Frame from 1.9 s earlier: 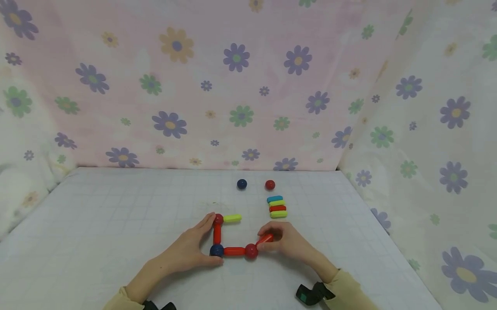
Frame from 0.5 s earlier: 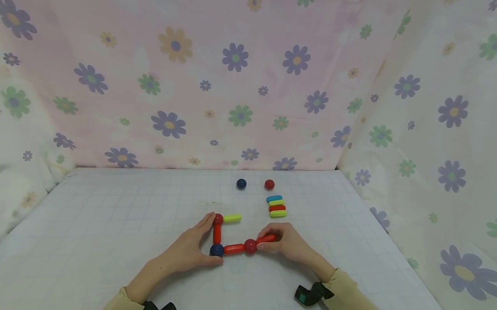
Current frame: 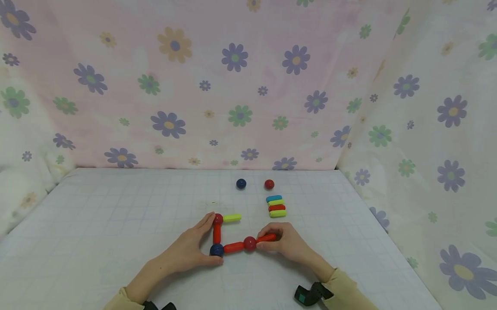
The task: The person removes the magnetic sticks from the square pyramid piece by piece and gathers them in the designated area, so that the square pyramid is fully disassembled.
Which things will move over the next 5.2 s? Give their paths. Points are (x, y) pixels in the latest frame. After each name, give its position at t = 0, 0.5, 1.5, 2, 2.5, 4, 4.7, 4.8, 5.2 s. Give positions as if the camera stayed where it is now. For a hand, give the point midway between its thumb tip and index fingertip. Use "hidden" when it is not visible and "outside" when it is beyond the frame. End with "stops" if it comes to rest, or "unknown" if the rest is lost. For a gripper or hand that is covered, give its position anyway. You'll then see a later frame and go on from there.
red magnetic stick: (267, 238) (275, 230) (288, 218) (288, 221) stops
right hand: (262, 243) (270, 234) (290, 217) (291, 220) (291, 220) (292, 212) (262, 221) (259, 224) (251, 233)

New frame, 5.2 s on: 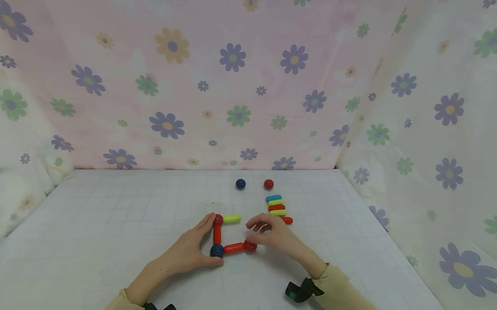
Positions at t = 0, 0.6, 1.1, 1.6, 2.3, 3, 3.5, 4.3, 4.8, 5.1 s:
red magnetic ball: (250, 245) (250, 244) (251, 243) (250, 243) (256, 240) (256, 231) (247, 206) (242, 194) stops
right hand: (251, 233) (246, 247) (246, 247) (248, 246) (253, 245) (255, 234) (246, 206) (244, 194) (244, 195) unknown

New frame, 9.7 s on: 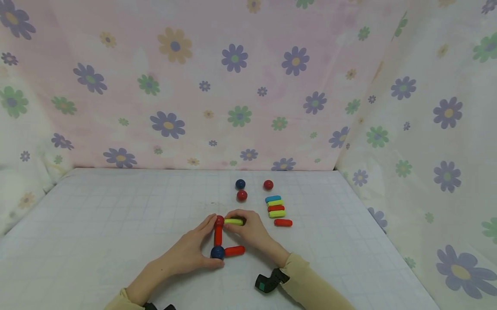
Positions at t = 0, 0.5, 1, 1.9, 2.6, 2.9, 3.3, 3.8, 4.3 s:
yellow magnetic stick: (234, 221) (237, 223) (259, 227) (287, 226) (284, 227) stops
right hand: (228, 224) (231, 226) (255, 231) (289, 228) (288, 229) (288, 228) (288, 227) (288, 223) (262, 217)

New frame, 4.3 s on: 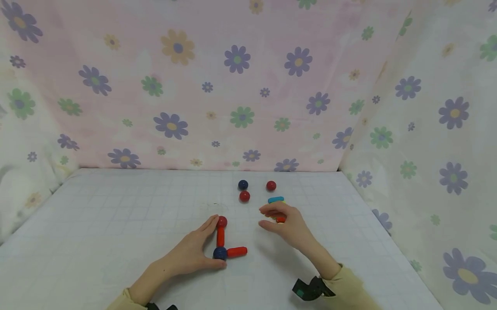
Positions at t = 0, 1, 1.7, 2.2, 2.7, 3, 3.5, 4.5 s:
red magnetic stick: (238, 252) (237, 251) (239, 252) (240, 251) (240, 251) (239, 251) (261, 238) (276, 233)
right hand: (264, 218) (235, 251) (232, 255) (232, 254) (232, 255) (232, 255) (255, 240) (271, 235)

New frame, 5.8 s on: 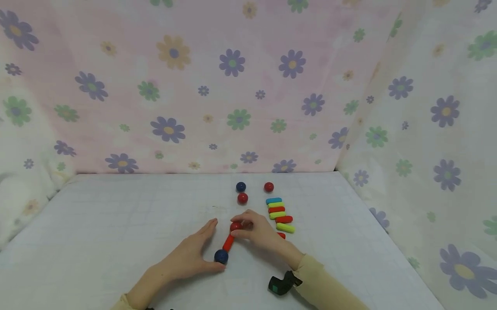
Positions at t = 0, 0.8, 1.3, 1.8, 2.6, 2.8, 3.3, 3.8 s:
red magnetic ball: (235, 227) (249, 235) (247, 236) (249, 233) (248, 210) stops
dark blue magnetic ball: (221, 257) (216, 242) stops
right hand: (235, 228) (246, 238) (244, 240) (246, 235) (248, 210) stops

